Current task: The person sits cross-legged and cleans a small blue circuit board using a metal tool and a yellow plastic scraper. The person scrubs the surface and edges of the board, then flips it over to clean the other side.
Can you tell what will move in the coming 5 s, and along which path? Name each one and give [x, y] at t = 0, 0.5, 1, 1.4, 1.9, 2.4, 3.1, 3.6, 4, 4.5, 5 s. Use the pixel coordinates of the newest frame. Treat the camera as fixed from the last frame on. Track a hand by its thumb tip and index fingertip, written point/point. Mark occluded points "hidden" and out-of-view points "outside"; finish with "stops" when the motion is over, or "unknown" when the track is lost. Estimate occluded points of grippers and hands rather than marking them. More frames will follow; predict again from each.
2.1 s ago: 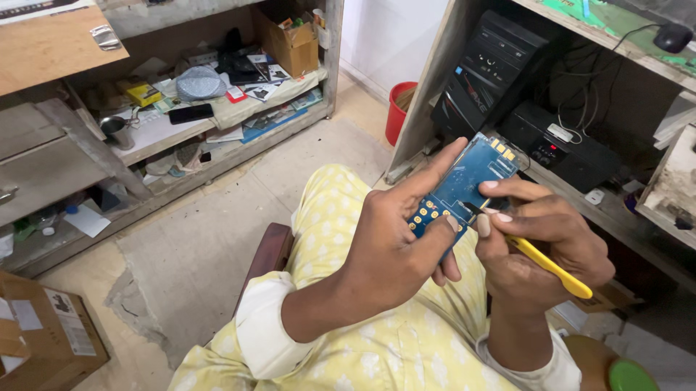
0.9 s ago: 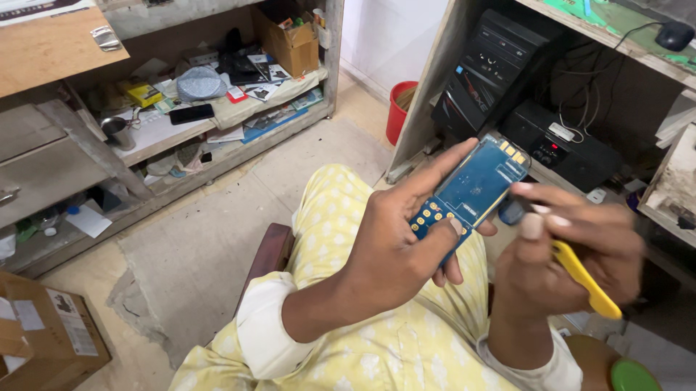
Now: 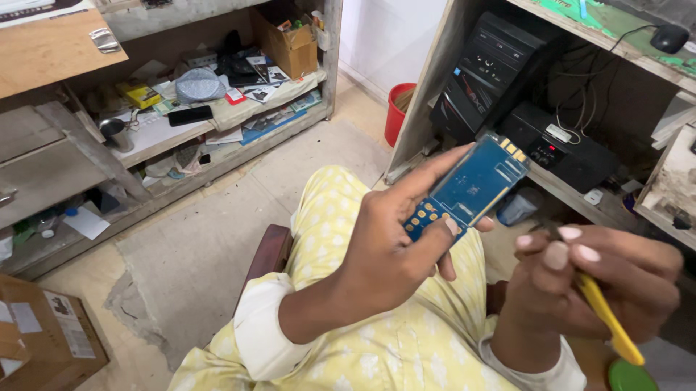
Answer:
blue circuit board: [464, 192] [472, 199] [477, 204] [473, 202] [471, 203] [472, 203] [479, 205] [486, 209] [487, 205] [494, 220] [467, 218]
yellow-handled scraper blade: [598, 301] [592, 293] [536, 267] [534, 260] [536, 256] [532, 254] [556, 250] [622, 279] [638, 263] [668, 255] [575, 218]
left hand: [454, 219]/[473, 145] [460, 225]/[480, 161] [469, 230]/[488, 169] [466, 227]/[485, 171] [464, 227]/[486, 169] [459, 225]/[485, 166] [465, 226]/[491, 174] [475, 214]/[494, 194] [468, 193]/[495, 195] [477, 204]/[502, 214] [461, 197]/[455, 206]
right hand: [556, 240]/[588, 242] [539, 230]/[573, 246] [486, 221]/[512, 228] [485, 217]/[510, 219] [485, 215]/[511, 219] [485, 212]/[509, 218] [512, 219]/[536, 224] [571, 248]/[606, 251] [610, 234]/[619, 236] [667, 258]/[661, 211] [526, 193]/[531, 191]

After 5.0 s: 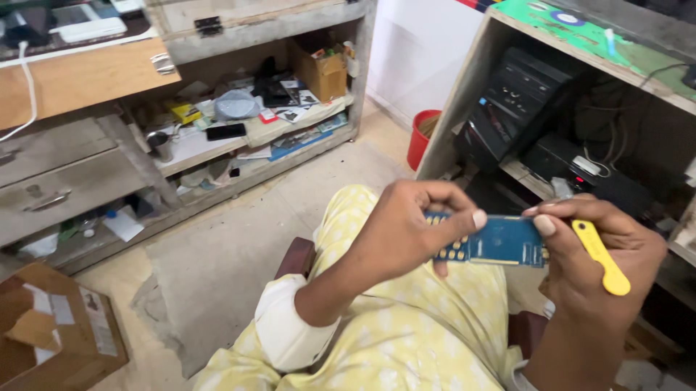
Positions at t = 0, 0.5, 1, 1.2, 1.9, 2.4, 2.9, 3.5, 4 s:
blue circuit board: [487, 239] [459, 195] [473, 206] [472, 202] [466, 208] [469, 208] [462, 196] [422, 183] [429, 191]
yellow-handled scraper blade: [593, 244] [540, 244] [521, 245] [520, 246] [516, 252] [527, 244] [508, 244] [583, 265] [576, 254]
left hand: [482, 218]/[476, 227] [465, 187]/[474, 175] [485, 217]/[473, 205] [480, 213]/[466, 212] [476, 214]/[462, 213] [485, 215]/[465, 216] [479, 198]/[466, 202] [424, 158]/[433, 163] [431, 163]/[442, 171]
right hand: [545, 218]/[549, 217] [506, 206]/[512, 198] [489, 215]/[494, 211] [485, 215]/[487, 210] [481, 223]/[483, 214] [482, 217]/[487, 216] [484, 209]/[491, 212] [544, 227]/[543, 227] [530, 216]/[535, 215]

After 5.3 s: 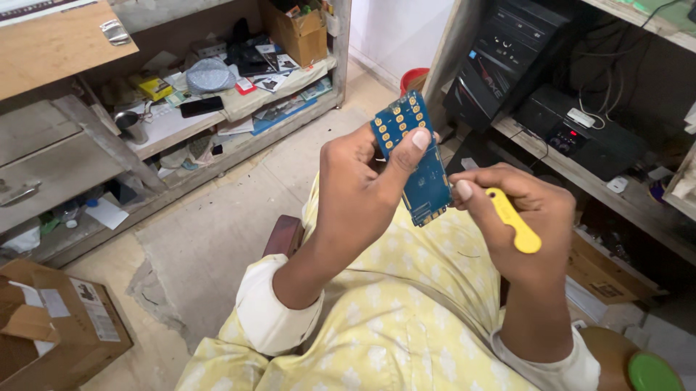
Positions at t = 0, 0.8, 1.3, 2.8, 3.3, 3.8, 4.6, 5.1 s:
blue circuit board: [413, 160] [410, 156] [421, 163] [403, 148] stops
yellow-handled scraper blade: [506, 210] [530, 211] [503, 226] [534, 213] [501, 189] [492, 195] [499, 205] [500, 208]
left hand: [422, 134]/[429, 139] [411, 127]/[424, 134] [432, 136]/[427, 147] [405, 112]/[416, 124] [403, 109]/[415, 106] [408, 117]/[406, 115] stops
right hand: [467, 182]/[460, 177] [479, 180]/[475, 176] [458, 198]/[457, 189] [487, 193]/[485, 185] [447, 190]/[456, 179] [446, 192]/[454, 185] [450, 194]/[457, 189] [448, 199]/[458, 193]

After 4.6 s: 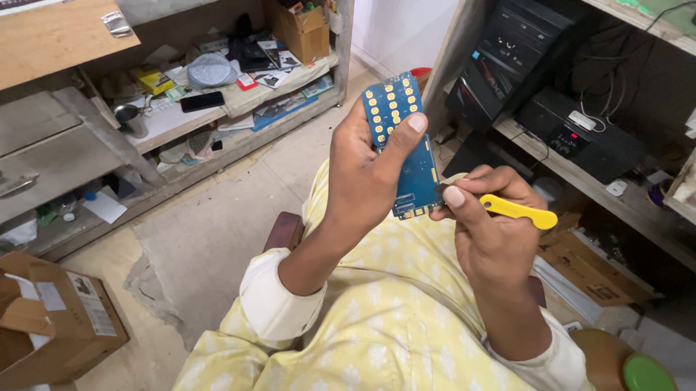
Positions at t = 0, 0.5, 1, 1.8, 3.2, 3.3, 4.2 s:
yellow-handled scraper blade: [503, 206] [505, 209] [505, 209] [507, 215] [562, 253] [544, 241] [535, 196]
right hand: [454, 193]/[462, 189] [453, 198]/[463, 193] [456, 193]/[465, 190] [460, 200]/[467, 201] [507, 195]/[523, 197] [489, 197]/[501, 196] [488, 189]/[488, 175]

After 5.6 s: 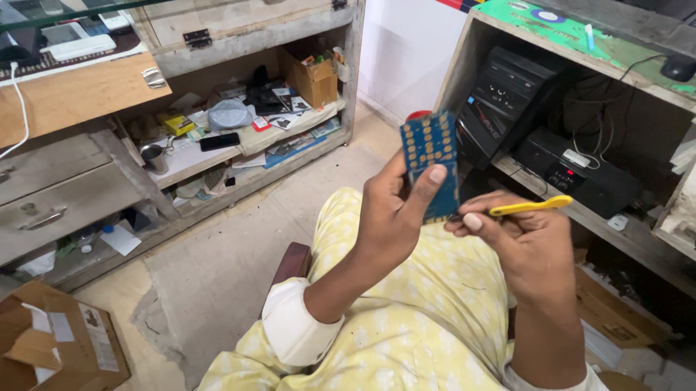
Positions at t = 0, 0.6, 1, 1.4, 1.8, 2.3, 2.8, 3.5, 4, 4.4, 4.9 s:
blue circuit board: [433, 167] [435, 153] [433, 149] [443, 159] [453, 165] [454, 168] [456, 167] [452, 165] [450, 164] [452, 167] [462, 175]
yellow-handled scraper blade: [513, 209] [542, 199] [531, 202] [535, 200] [532, 199] [535, 198] [533, 198] [535, 202] [535, 204] [538, 205] [575, 206]
left hand: [440, 168]/[447, 157] [451, 188]/[454, 180] [453, 191]/[456, 189] [460, 202]/[461, 197] [462, 208]/[466, 204] [463, 207]/[465, 202] [464, 208]/[464, 203] [461, 208]/[462, 206] [462, 206]/[464, 204] [463, 208]/[466, 206] [474, 217]/[479, 214]
right hand: [470, 219]/[467, 209] [503, 209]/[502, 197] [495, 216]/[495, 200] [494, 213]/[499, 197] [493, 215]/[495, 200] [491, 211]/[495, 197] [490, 209]/[493, 198] [490, 212]/[494, 200] [491, 214]/[496, 203] [493, 212]/[498, 204] [535, 206]/[534, 205]

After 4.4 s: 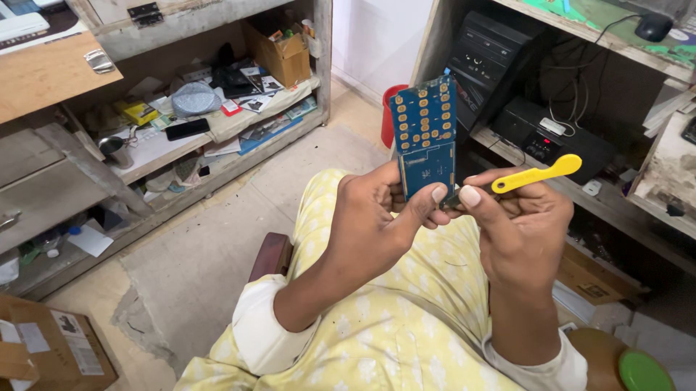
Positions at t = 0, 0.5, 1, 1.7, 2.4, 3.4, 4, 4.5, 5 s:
blue circuit board: [425, 144] [436, 153] [447, 170] [455, 181] [478, 263] [475, 237] [460, 233] [462, 229] [460, 222]
yellow-handled scraper blade: [517, 179] [556, 179] [557, 215] [540, 210] [606, 220] hidden hidden hidden hidden
metal tweezers: hidden hidden hidden hidden outside outside outside [628, 170] [649, 190]
left hand: [439, 189]/[442, 186] [450, 197]/[456, 194] [453, 211]/[467, 200] [459, 217]/[472, 210] [476, 274]/[500, 263] [449, 231]/[492, 233] [439, 178]/[492, 172] [463, 191]/[495, 184] [435, 157]/[515, 175]
right hand: [471, 190]/[476, 181] [514, 182]/[513, 180] [539, 186]/[515, 185] [511, 189]/[502, 184] [603, 213]/[600, 198] unknown

